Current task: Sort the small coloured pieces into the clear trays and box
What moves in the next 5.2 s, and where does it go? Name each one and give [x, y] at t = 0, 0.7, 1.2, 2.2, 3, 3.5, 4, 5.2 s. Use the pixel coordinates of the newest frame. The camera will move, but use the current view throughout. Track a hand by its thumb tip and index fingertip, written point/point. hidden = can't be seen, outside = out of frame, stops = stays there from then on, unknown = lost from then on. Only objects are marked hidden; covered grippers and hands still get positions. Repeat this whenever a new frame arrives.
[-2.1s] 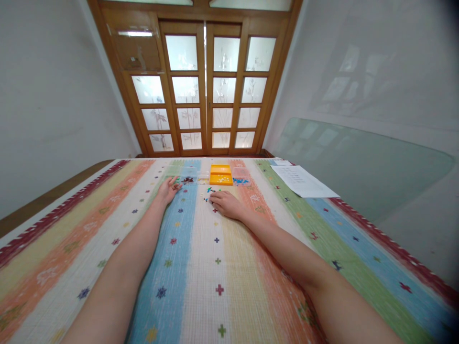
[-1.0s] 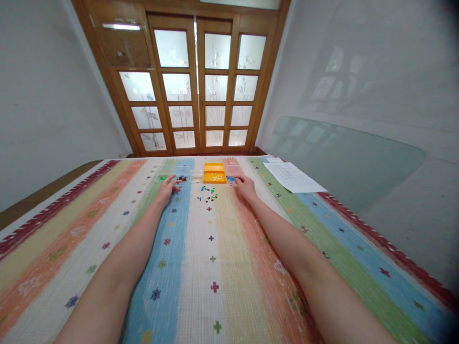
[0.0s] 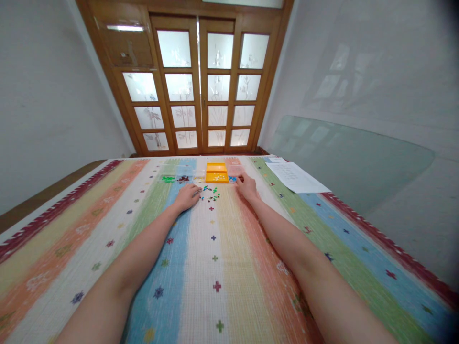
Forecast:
right hand: [238, 179]/[236, 179] [236, 180]/[234, 177] [210, 197]/[207, 194] [204, 193]/[204, 193] [208, 191]/[208, 192] [220, 186]/[217, 187] [216, 188]/[213, 187] [212, 190]/[211, 190]

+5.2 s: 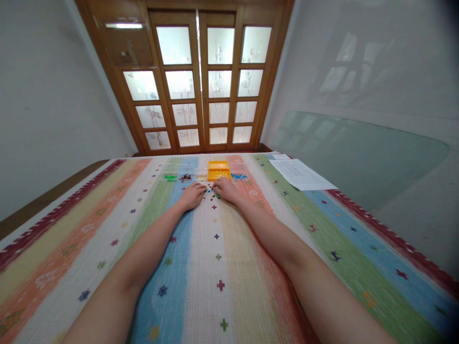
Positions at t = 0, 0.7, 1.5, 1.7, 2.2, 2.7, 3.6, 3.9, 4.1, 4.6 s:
small green piece: hidden hidden hidden [202, 185] [173, 176] [170, 178] hidden hidden hidden hidden
small blue piece: hidden hidden hidden hidden [214, 185] [216, 182] [236, 174] hidden hidden hidden
left hand: [204, 193]/[210, 192] [204, 193]/[210, 190] [204, 193]/[210, 190] [201, 189]/[207, 185] [172, 176]/[175, 173] [164, 173]/[171, 173] [198, 188]/[201, 188] [204, 192]/[208, 191] [205, 194]/[210, 195] [200, 190]/[203, 191]
right hand: [214, 188]/[213, 189] [211, 192]/[212, 191] [214, 189]/[214, 189] [214, 188]/[214, 189] [215, 188]/[215, 189] [217, 185]/[216, 185] [238, 175]/[235, 175] [227, 179]/[224, 180] [227, 181]/[223, 181] [215, 187]/[213, 187]

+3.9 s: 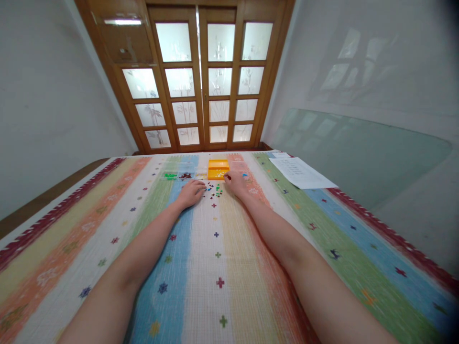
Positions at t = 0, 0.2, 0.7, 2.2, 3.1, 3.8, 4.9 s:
small green piece: hidden hidden hidden [206, 188] hidden [166, 177] hidden
small blue piece: hidden hidden hidden hidden [212, 188] [211, 187] [242, 171]
right hand: [227, 178]/[224, 178] [227, 179]/[223, 179] [215, 185]/[213, 186] [211, 190]/[210, 190] [212, 191]/[211, 191] [212, 191]/[211, 192] [243, 171]/[242, 170]

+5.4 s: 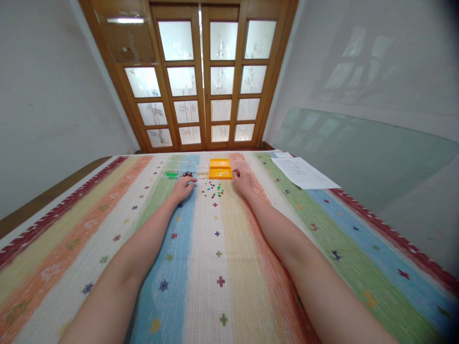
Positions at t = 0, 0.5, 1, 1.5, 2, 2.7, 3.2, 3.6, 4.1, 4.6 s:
small green piece: hidden hidden hidden hidden hidden hidden [207, 184] [177, 172] [168, 174] hidden
left hand: [193, 183]/[197, 182] [207, 192]/[210, 187] [206, 190]/[209, 187] [207, 190]/[212, 187] [207, 188]/[212, 188] [208, 190]/[213, 187] [207, 188]/[211, 185] [178, 172]/[182, 170] [164, 172]/[166, 170] [183, 175]/[185, 172]
right hand: [235, 173]/[233, 173] [222, 181]/[220, 182] [213, 189]/[210, 191] [213, 191]/[212, 194] [211, 193]/[209, 196] [212, 191]/[212, 194] [212, 191]/[212, 194] [212, 191]/[213, 195] [213, 189]/[214, 194] [237, 169]/[233, 170]

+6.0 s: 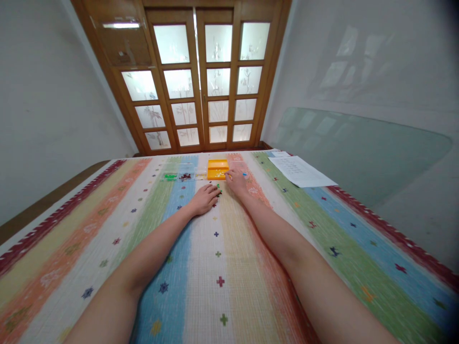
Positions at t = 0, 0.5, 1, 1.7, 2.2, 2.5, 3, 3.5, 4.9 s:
small green piece: hidden hidden hidden [216, 189] [187, 177] [172, 177] [165, 177] hidden hidden
left hand: [218, 198]/[222, 191] [219, 198]/[223, 191] [219, 197]/[222, 192] [215, 191]/[220, 192] [183, 176]/[191, 175] [167, 174]/[174, 171] [157, 175]/[165, 172] [174, 174]/[179, 173] [208, 194]/[212, 189]
right hand: [227, 174]/[224, 175] [226, 175]/[223, 177] [225, 175]/[223, 177] [224, 177]/[221, 179] [209, 192]/[206, 194] [208, 193]/[208, 196] [210, 194]/[208, 196] [213, 186]/[213, 189] [218, 184]/[215, 184]

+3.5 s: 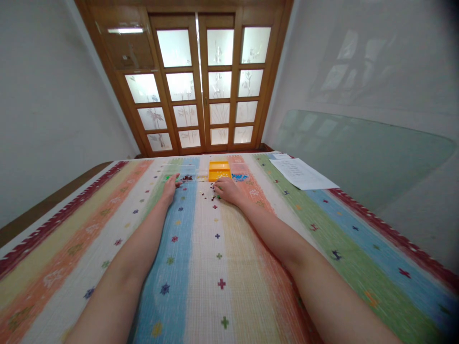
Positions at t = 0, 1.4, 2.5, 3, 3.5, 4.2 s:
left hand: [175, 176]/[180, 175] [209, 196]/[213, 192] [209, 194]/[212, 193] [196, 184]/[199, 180] [186, 181]/[189, 179] [186, 181]/[188, 178]
right hand: [214, 188]/[214, 191] [218, 186]/[216, 187] [216, 194]/[212, 198] stops

